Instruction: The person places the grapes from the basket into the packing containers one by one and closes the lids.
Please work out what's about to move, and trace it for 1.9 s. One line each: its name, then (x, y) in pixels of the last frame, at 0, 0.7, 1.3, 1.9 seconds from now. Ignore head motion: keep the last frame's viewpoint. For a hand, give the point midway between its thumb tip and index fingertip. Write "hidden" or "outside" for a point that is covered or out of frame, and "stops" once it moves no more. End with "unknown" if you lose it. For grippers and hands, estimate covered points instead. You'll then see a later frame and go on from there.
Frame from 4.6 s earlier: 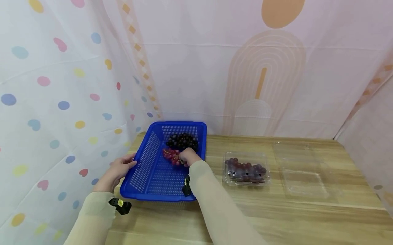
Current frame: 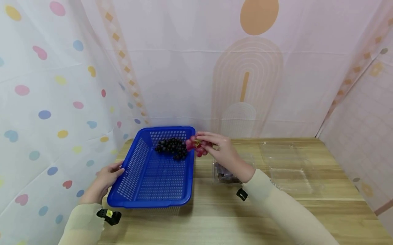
bunch of red grapes: (197, 146) (231, 143) (254, 146) (276, 148)
left hand: (116, 164) (115, 164) (116, 162) (159, 141)
right hand: (190, 142) (224, 139) (249, 142) (273, 145)

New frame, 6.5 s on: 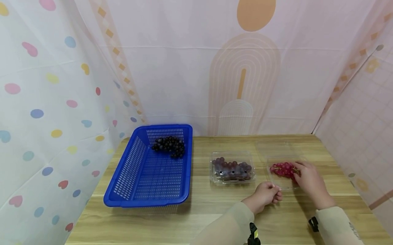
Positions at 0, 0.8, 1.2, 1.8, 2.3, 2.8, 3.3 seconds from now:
left hand: (270, 188) (270, 187) (269, 187) (273, 205) (259, 197) (223, 171) (166, 151)
right hand: (282, 167) (281, 167) (281, 168) (279, 165) (272, 162) (252, 160) (223, 159)

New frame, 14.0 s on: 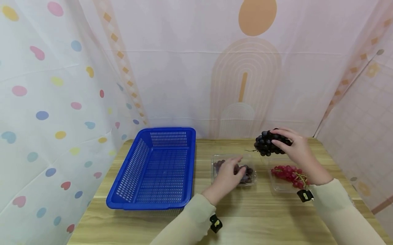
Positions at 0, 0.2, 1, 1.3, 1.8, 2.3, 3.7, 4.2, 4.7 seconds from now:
bunch of black grapes: (271, 143) (279, 145) (295, 154) (294, 157) (292, 164) (290, 170) (286, 178) (283, 177) (288, 178)
left hand: (235, 160) (248, 168) (268, 177) (266, 179) (267, 186) stops
right hand: (261, 136) (268, 138) (285, 147) (284, 150) (282, 156) (280, 163) (277, 171) (269, 180) (284, 170)

